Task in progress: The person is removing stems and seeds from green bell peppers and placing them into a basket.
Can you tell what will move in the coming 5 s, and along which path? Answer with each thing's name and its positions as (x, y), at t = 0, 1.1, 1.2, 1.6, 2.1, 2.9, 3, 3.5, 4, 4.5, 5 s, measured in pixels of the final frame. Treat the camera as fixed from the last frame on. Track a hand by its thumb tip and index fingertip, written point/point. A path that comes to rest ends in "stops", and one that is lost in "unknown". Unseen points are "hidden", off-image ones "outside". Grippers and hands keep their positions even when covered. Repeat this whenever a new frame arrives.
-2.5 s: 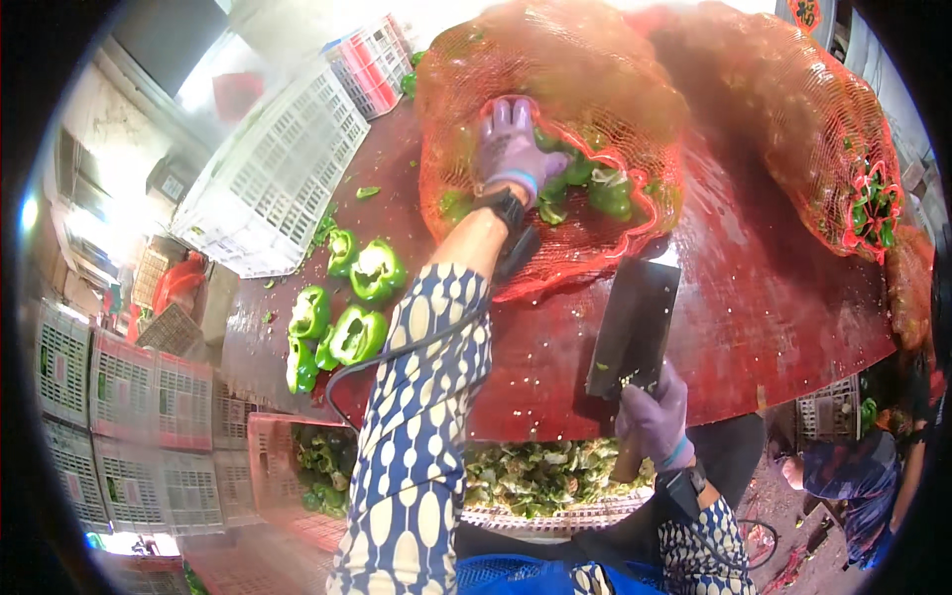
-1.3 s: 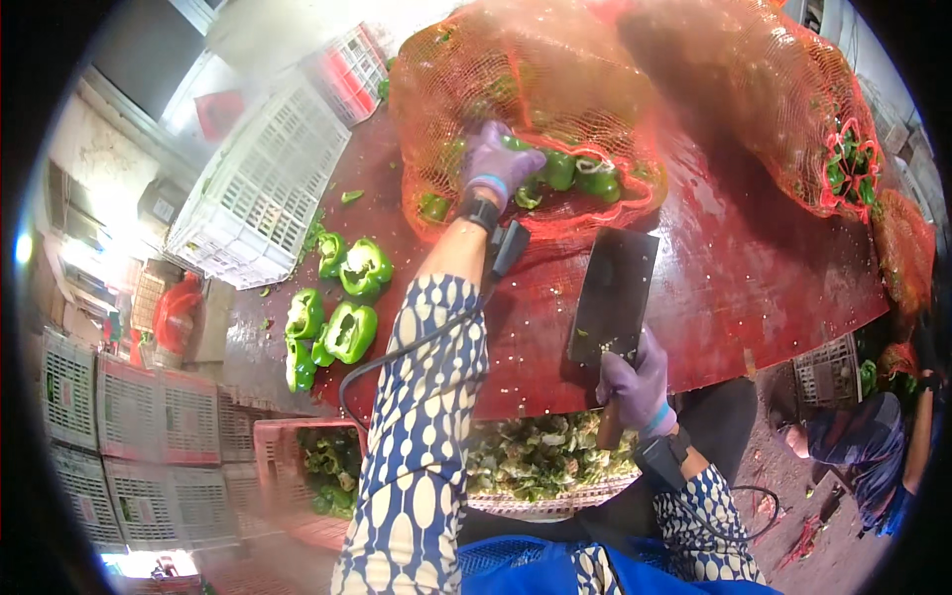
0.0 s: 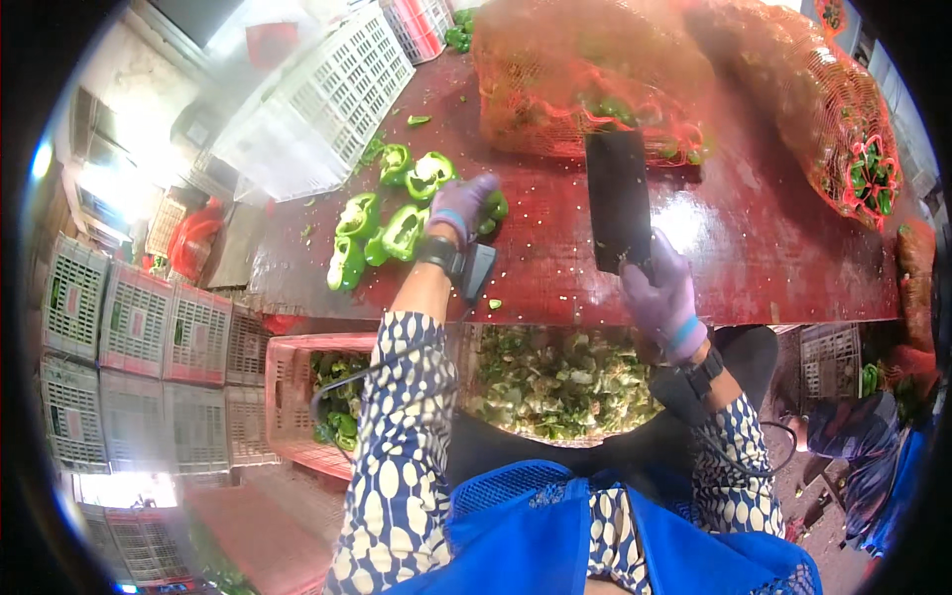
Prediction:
cleaver with wooden handle: (617, 204) (530, 255) (521, 252) (487, 229) (609, 224) (690, 236) (681, 236) (686, 235) (677, 232) (550, 266) (528, 256)
open orange mesh sack: (592, 82) (592, 82) (592, 82) (592, 82) (592, 82) (618, 74) (598, 74) (600, 101) stops
green bell pepper: (489, 208) (502, 259) (502, 260) (504, 255) hidden hidden hidden hidden hidden hidden hidden
green bell pepper: hidden hidden hidden hidden hidden hidden (629, 117) (576, 145) (512, 254) (516, 267) (516, 267)
left hand: (502, 178)/(488, 185) (488, 235)/(478, 246) (495, 241)/(480, 248) (503, 246)/(482, 252) (519, 237)/(508, 204) (618, 132)/(618, 118) (639, 133)/(633, 111) (585, 162)/(562, 131) (514, 252)/(490, 238) (509, 253)/(498, 261) (510, 256)/(500, 261)
right hand: (631, 262)/(638, 246) (564, 318)/(563, 294) (554, 310)/(559, 292) (506, 291)/(509, 268) (611, 261)/(611, 248) (685, 279)/(681, 270) (678, 281)/(676, 267) (680, 275)/(678, 269) (668, 281)/(669, 271) (582, 325)/(587, 303) (555, 299)/(556, 283)

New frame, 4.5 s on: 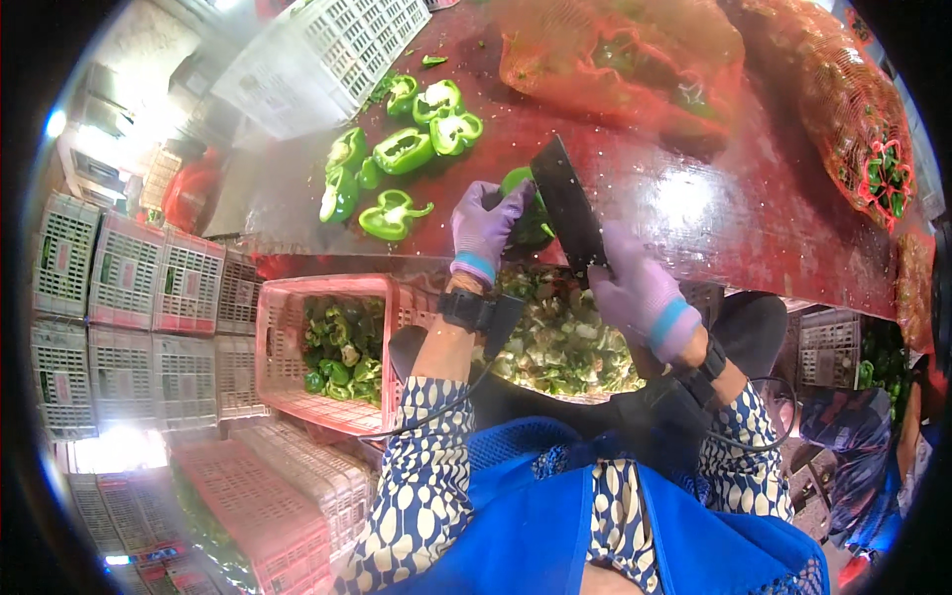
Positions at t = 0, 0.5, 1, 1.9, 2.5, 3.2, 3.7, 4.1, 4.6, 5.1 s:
cleaver with wooden handle: (567, 204) (546, 191) (574, 192) (739, 203) (732, 200) (571, 197) (546, 172) (594, 166) (666, 169) (658, 176)
open orange mesh sack: (619, 67) (619, 67) (619, 67) (631, 46) (608, 56) stops
green bell pepper: hidden hidden hidden (691, 100) (562, 149) (539, 184) (550, 184) hidden hidden hidden
green pepper half: hidden hidden (500, 214) (428, 176) stops
green pepper half: hidden hidden hidden hidden hidden hidden hidden (527, 209) (514, 216) (487, 266)
left hand: (521, 190)/(508, 199) (522, 194)/(509, 199) (482, 199)/(462, 187) (694, 119)/(684, 94) (578, 145)/(564, 119) (560, 197)/(513, 176) (563, 207)/(523, 183) (536, 215)/(511, 180) (498, 211)/(500, 187) (486, 244)/(491, 218)
right hand: (598, 268)/(604, 246) (573, 238)/(573, 222) (597, 225)/(586, 216) (726, 240)/(725, 226) (725, 233)/(727, 216) (616, 257)/(614, 236) (578, 243)/(586, 217) (618, 189)/(609, 179) (664, 189)/(674, 158) (514, 266)/(483, 224)

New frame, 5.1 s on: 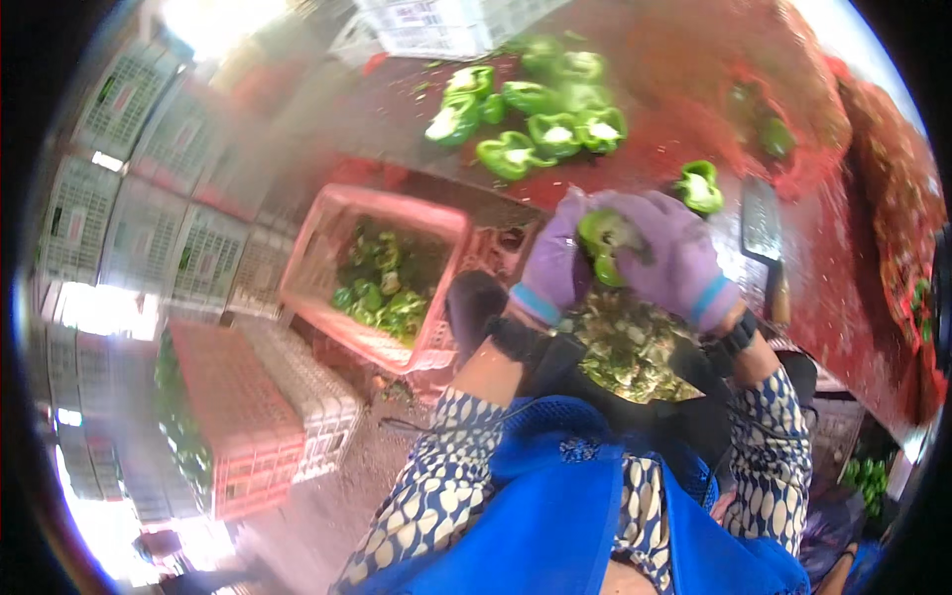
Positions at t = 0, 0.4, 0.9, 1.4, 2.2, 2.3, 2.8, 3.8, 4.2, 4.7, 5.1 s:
green pepper half with long stem: (509, 155) (509, 155) (509, 155) (509, 155) (509, 155) (509, 155) (509, 155) (509, 155) (503, 170) (501, 126) (510, 178)
green pepper half: (602, 244) (591, 267) (579, 290) hidden hidden hidden hidden hidden hidden hidden hidden
green pepper half: (699, 187) (699, 187) (699, 187) (683, 182) (618, 249) (620, 243) (587, 266) hidden hidden hidden hidden
left hand: (612, 223)/(619, 201) (582, 250)/(609, 256) (585, 271)/(588, 263) (433, 263)/(407, 247) (626, 225)/(637, 225) (632, 232)/(636, 220) (576, 237)/(604, 236) (434, 241)/(411, 238) (490, 253)/(492, 249) (486, 153)/(499, 143) (522, 167)/(534, 144)
right hand: (628, 254)/(617, 203) (620, 288)/(608, 263) (594, 269)/(602, 257) (672, 209)/(678, 194) (628, 249)/(622, 215) (627, 255)/(619, 216) (611, 291)/(598, 260) (642, 208)/(635, 180) (547, 193)/(533, 164) (516, 159)/(527, 137) (532, 207)/(529, 181)

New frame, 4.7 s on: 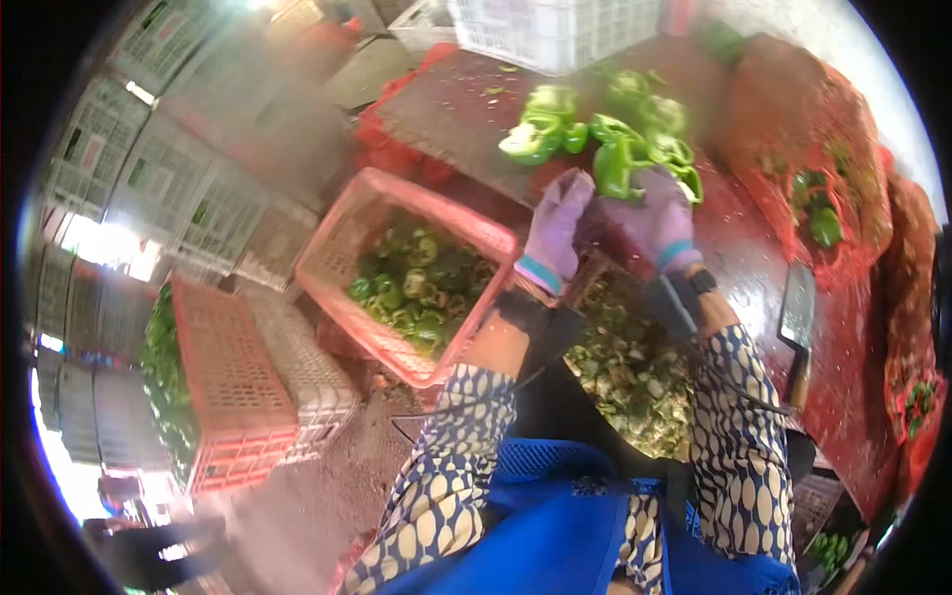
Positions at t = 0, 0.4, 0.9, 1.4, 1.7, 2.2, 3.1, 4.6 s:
green pepper half with long stem: (614, 167) (624, 226) (625, 290) hidden hidden hidden hidden hidden
green pepper half: (647, 189) (647, 189) (647, 189) (646, 183) (637, 209) (657, 231) (664, 235) (643, 241)
green pepper half: (684, 181) (684, 181) (684, 181) (684, 181) (684, 181) (684, 181) (702, 239) (689, 277)
left hand: (588, 187)/(595, 179) (629, 215)/(640, 194) (609, 278)/(636, 248) (508, 284)/(506, 268) (601, 235)/(613, 229) (661, 210)/(668, 209) (648, 192)/(658, 205) (645, 276)/(639, 226)
right hand: (609, 200)/(623, 180) (619, 253)/(623, 227) (655, 313)/(639, 286) (651, 208)/(643, 192) (637, 246)/(636, 220) (653, 259)/(657, 227) (703, 268)/(704, 237) (747, 293)/(736, 272)

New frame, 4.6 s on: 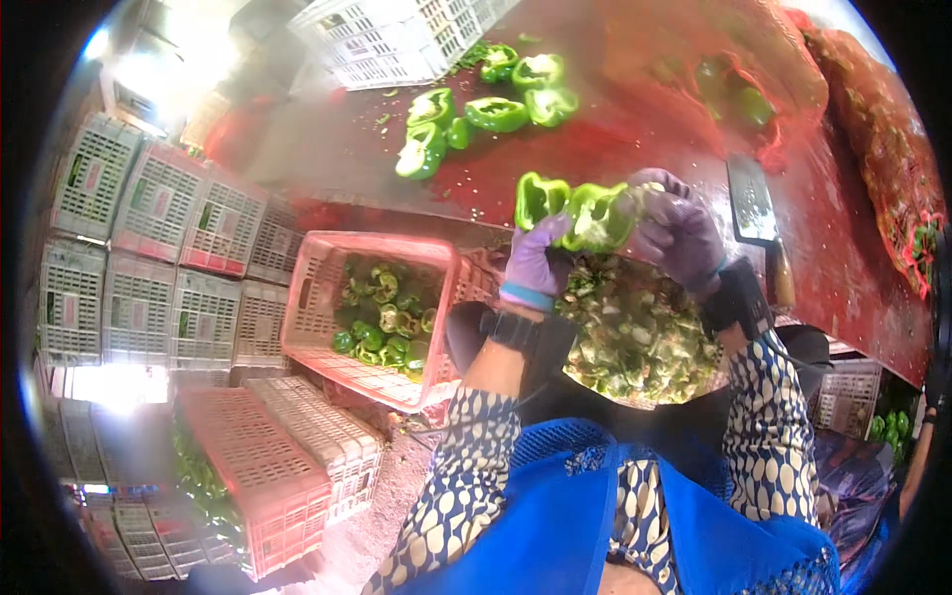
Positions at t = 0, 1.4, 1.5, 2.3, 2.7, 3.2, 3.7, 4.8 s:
green pepper half: (421, 152) (523, 174) (527, 174) (534, 184) (549, 167) (570, 161) hidden hidden
green pepper half: (431, 109) (431, 109) (431, 109) (431, 109) (431, 109) (431, 109) (431, 109) (567, 183)
left hand: (561, 233)/(536, 189) (519, 187)/(503, 172) (522, 187)/(507, 173) (528, 180)/(511, 168) (540, 176)/(529, 168) (556, 264)/(554, 227) (383, 229)/(351, 212) (574, 228)/(577, 203)
right hand: (659, 207)/(641, 191) (525, 164)/(531, 162) (530, 165)/(536, 163) (550, 167)/(553, 162) (554, 168)/(559, 167) (586, 156)/(580, 150) (598, 204)/(601, 195) (574, 203)/(554, 170)

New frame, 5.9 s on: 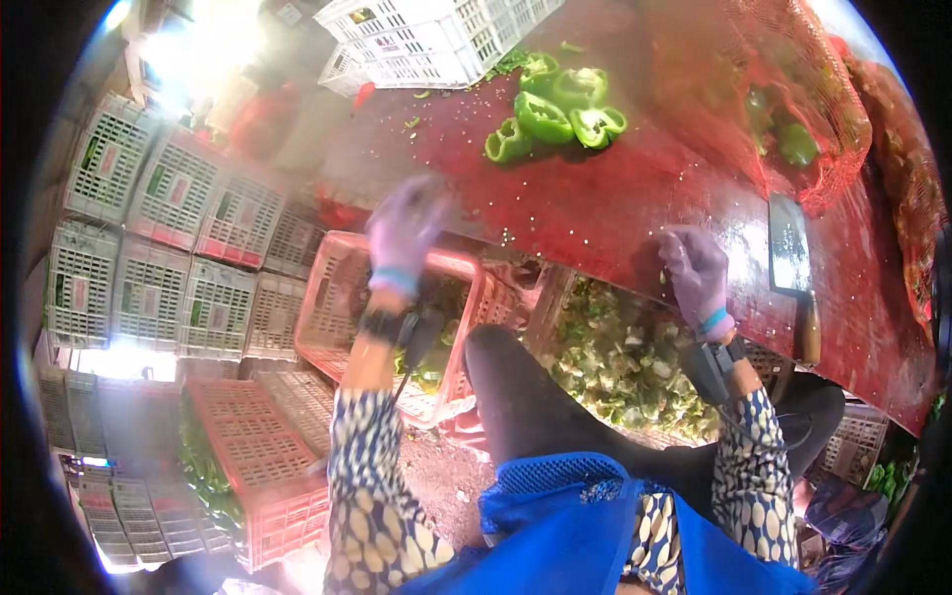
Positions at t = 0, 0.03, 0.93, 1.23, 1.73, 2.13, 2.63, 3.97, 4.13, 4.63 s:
green pepper half: (598, 126) (598, 126) (598, 126) (598, 126) (598, 126) (598, 126) (598, 126) (657, 216) (656, 245) (675, 248)
small green pepper piece: (507, 141) (507, 141) (380, 281) hidden hidden hidden hidden hidden hidden hidden
green pepper half: (543, 118) (543, 118) (543, 118) (513, 122) (679, 216) (701, 256) (673, 258) hidden hidden hidden
left hand: (427, 221)/(409, 204) (455, 194)/(437, 173) (392, 271)/(371, 255) (525, 157)/(509, 132) (633, 257)/(641, 224) (642, 279)/(671, 243) (645, 304)/(640, 268) (637, 214)/(639, 194) (647, 232)/(648, 214) (664, 233)/(644, 231)
right hand: (669, 239)/(668, 238) (667, 239)/(666, 239) (662, 245)/(659, 243) (656, 248)/(656, 247) (683, 208)/(671, 171) (716, 185)/(668, 189) (687, 188)/(652, 204) (679, 211)/(667, 195) (671, 206)/(643, 197) (663, 226)/(661, 220)

